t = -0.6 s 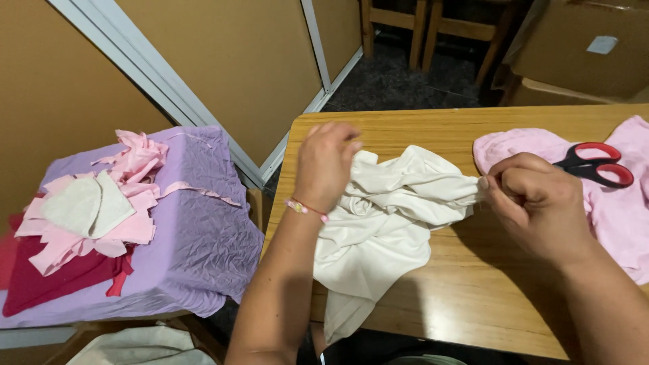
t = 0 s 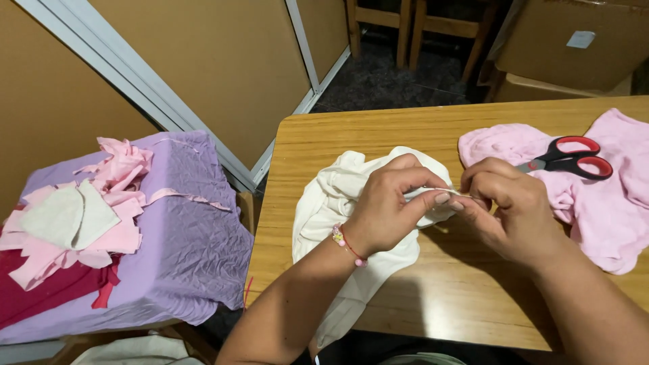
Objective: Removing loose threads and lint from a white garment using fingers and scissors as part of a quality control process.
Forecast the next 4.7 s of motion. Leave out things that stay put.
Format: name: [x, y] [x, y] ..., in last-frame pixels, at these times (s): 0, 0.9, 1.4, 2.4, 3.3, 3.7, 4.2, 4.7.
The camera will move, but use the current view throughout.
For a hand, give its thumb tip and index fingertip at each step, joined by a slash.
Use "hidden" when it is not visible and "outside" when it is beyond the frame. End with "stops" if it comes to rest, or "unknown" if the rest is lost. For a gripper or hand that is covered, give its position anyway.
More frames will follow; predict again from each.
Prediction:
left hand: [443, 194]/[448, 192] [430, 196]/[424, 198] [424, 208]/[415, 207] [445, 200]/[441, 202] [392, 178]/[404, 176] [391, 196]/[393, 195] [358, 162]/[355, 167] [436, 199]/[440, 191]
right hand: [455, 200]/[480, 210] [484, 196]/[466, 214] [491, 175]/[482, 203] [486, 185]/[478, 213] [453, 193]/[452, 188] [450, 190]/[451, 185] [462, 186]/[466, 189] [456, 195]/[454, 192]

